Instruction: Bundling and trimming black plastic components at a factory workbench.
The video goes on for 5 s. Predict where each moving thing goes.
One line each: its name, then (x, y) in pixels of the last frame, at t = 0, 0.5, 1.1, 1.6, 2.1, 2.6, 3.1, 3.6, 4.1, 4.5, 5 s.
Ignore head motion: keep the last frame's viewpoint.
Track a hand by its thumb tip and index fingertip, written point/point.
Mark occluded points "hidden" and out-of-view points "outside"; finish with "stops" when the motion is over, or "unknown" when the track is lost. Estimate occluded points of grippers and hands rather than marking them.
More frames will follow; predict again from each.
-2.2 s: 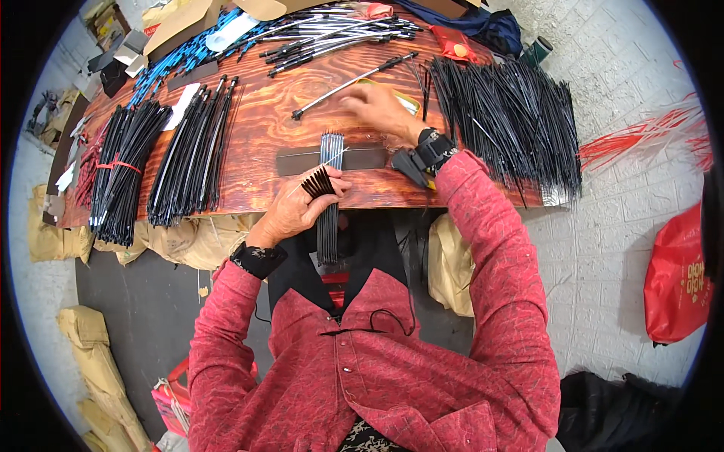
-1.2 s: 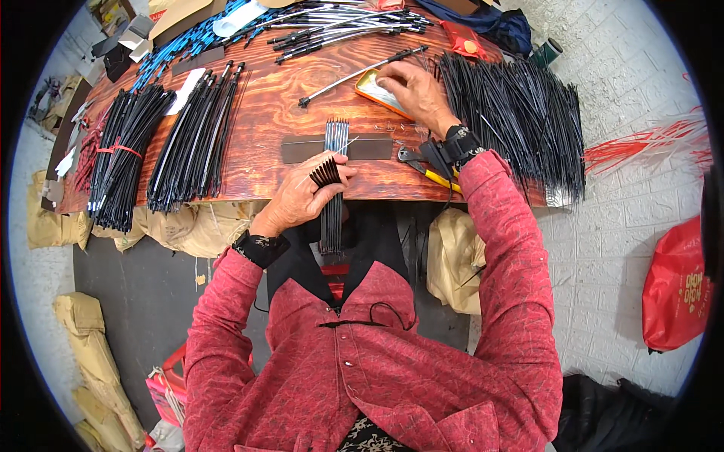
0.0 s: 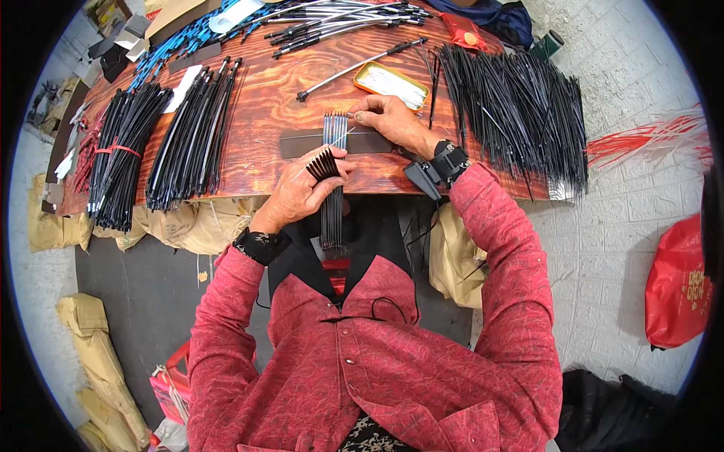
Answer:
bundle of black umbrella ribs: (331, 179) (331, 179) (331, 179) (331, 178) (331, 178) (331, 178) (331, 179) (333, 178) (336, 180) (354, 135) (361, 142)
thin silver wire: (350, 114) (345, 114) (342, 113) (338, 113) (336, 113) (334, 113) (331, 113) hidden hidden hidden hidden
right hand: (357, 117)/(354, 118) (354, 115)/(352, 114) (354, 116)/(348, 111) (352, 114)/(344, 109) (352, 113)/(342, 107) (351, 113)/(339, 108) (349, 109)/(338, 106) (344, 93)/(329, 86) (336, 178)/(333, 167) (349, 108)/(344, 103) (361, 114)/(341, 115)

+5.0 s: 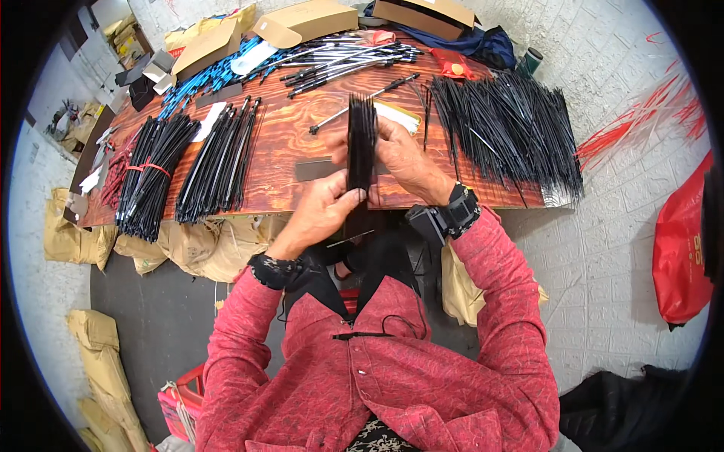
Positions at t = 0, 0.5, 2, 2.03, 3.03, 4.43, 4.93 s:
bundle of black umbrella ribs: (361, 158) (399, 157) (330, 258) (327, 257) (319, 245) (313, 243) (307, 245)
metal shaft with black end caps: (335, 118) (367, 99) (299, 270) (298, 268) (296, 258) stops
left hand: (364, 193)/(371, 191) (339, 144)/(340, 133) (282, 218)/(282, 189) (283, 217)/(281, 187) (285, 216)/(275, 189) (286, 215)/(275, 187) (281, 219)/(272, 193)
right hand: (358, 133)/(344, 137) (405, 125)/(386, 129) (324, 239)/(313, 252) (320, 240)/(309, 253) (310, 226)/(297, 231) (302, 226)/(293, 231) (297, 226)/(285, 223)

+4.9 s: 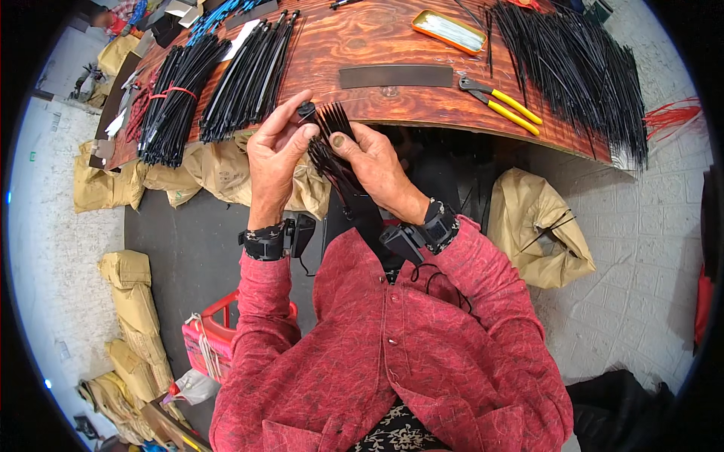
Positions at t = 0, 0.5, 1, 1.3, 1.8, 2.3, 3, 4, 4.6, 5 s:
bundle of black umbrella ribs: (345, 158) (336, 167) (330, 170) (327, 173) (324, 176) (320, 180) (313, 190) (318, 186) (320, 164) (308, 173)
metal shaft with black end caps: (329, 169) (319, 156) (313, 154) (312, 152) (308, 160) (303, 167) (296, 178) (301, 174) (308, 147) (298, 156)
thin silver wire: hidden hidden (327, 111) (326, 116) (318, 122) (307, 127) hidden hidden hidden (296, 112)
left hand: (315, 125)/(306, 96) (304, 122)/(300, 95) (297, 125)/(295, 101) (297, 127)/(298, 104) (288, 141)/(290, 117) (279, 152)/(287, 123) (269, 161)/(273, 150) (279, 154)/(284, 136) (270, 126)/(271, 101) (280, 134)/(274, 107)
right hand: (334, 133)/(320, 132) (323, 135)/(307, 141) (319, 146)/(323, 154) (317, 152)/(329, 158) (318, 158)/(332, 163) (311, 164)/(325, 169) (306, 177)/(321, 176) (310, 162)/(319, 169) (306, 135)/(315, 145) (297, 149)/(309, 155)

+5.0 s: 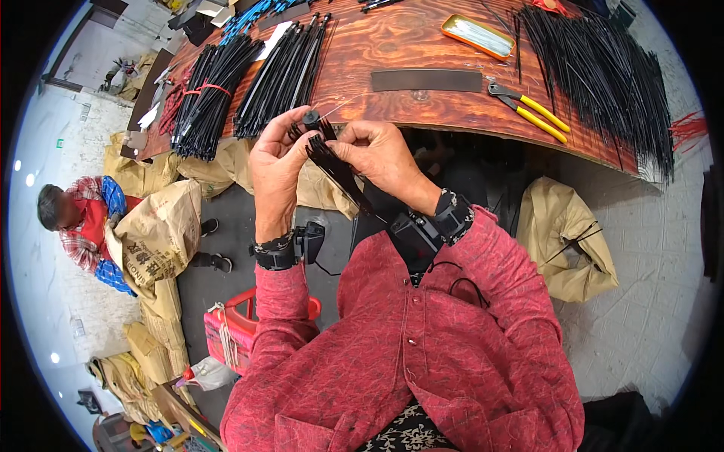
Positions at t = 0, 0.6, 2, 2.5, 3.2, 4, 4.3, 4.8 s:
bundle of black umbrella ribs: (339, 172) (331, 176) (330, 182) (331, 187) (327, 177) (331, 182) (336, 179) (326, 158)
metal shaft with black end caps: (330, 155) (320, 160) (316, 168) (315, 173) (310, 165) (315, 167) (322, 165) (323, 147)
thin silver wire: (329, 112) (317, 119) (310, 128) (312, 135) (304, 124) (306, 133) (314, 133) (316, 115)
left hand: (313, 133)/(307, 107) (310, 139)/(305, 117) (308, 155)/(302, 128) (311, 157)/(305, 134) (301, 151)/(294, 124) (300, 153)/(300, 134) (312, 157)/(311, 136) (320, 133)/(314, 121)
right hand: (330, 148)/(342, 154) (320, 156)/(333, 161) (327, 162)/(330, 162) (328, 170)/(332, 170) (324, 158)/(325, 158) (326, 162)/(326, 162) (333, 161)/(337, 166) (337, 154)/(337, 135)

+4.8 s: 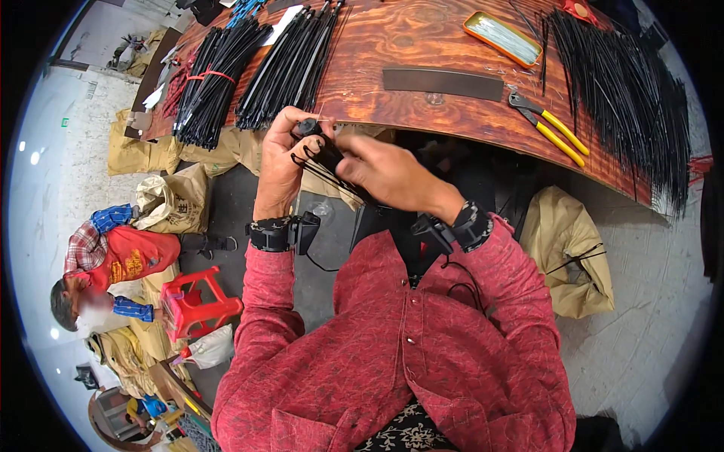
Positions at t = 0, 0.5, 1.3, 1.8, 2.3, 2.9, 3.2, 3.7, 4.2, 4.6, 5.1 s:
bundle of black umbrella ribs: (329, 164) (322, 143) (325, 152) (341, 167) (345, 167) (357, 163) (345, 169) (350, 168) (355, 167) (353, 169) (350, 172)
metal shaft with black end caps: (326, 153) (325, 139) (321, 146) (336, 156) (341, 158) (354, 153) (344, 161) (348, 159) (354, 159) (352, 161) (350, 165)
yellow-handled cutting pliers: (547, 125) (547, 125) (547, 125) (547, 125) (547, 125) (542, 120) (555, 121) (414, 134) (420, 110) (416, 112) (420, 153)
thin silver wire: (320, 118) hidden hidden (328, 125) (333, 127) (355, 122) (345, 131) (361, 127) (365, 124) (361, 121) (366, 132)
left hand: (323, 138)/(318, 123) (288, 125)/(323, 103) (316, 133)/(316, 102) (335, 134)/(330, 112) (345, 134)/(338, 113) (361, 133)/(361, 99) (354, 142)/(361, 110) (366, 140)/(366, 113) (376, 137)/(371, 108) (373, 136)/(367, 108) (365, 147)/(370, 117)
right hand: (340, 161)/(342, 138) (325, 161)/(341, 144) (341, 162)/(350, 145) (346, 128)/(347, 117) (348, 129)/(356, 125) (547, 133)/(558, 123) (547, 114)/(546, 127) (429, 153)/(434, 141) (443, 131)/(431, 106) (441, 130)/(434, 108) (413, 178)/(434, 164)

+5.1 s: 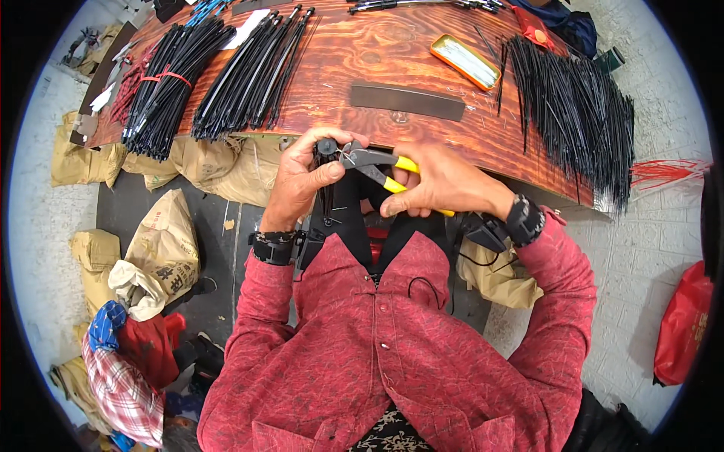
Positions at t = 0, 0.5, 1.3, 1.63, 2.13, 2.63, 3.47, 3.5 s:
yellow-handled cutting pliers: (391, 173) (391, 184) (389, 183) (391, 173) (394, 166) (393, 176) (397, 165) (401, 161)
left hand: (344, 168)/(345, 137) (342, 168)/(343, 134) (345, 165)/(345, 130) (346, 171)/(346, 136) (351, 170)/(351, 135) (351, 171)/(353, 135) (344, 164)/(348, 131) (336, 154)/(337, 122)
right hand: (387, 197)/(403, 182) (413, 204)/(407, 208) (398, 215)/(403, 195) (410, 189)/(400, 167) (419, 181)/(400, 154) (396, 189)/(402, 187) (413, 178)/(416, 169) (415, 176)/(418, 167)

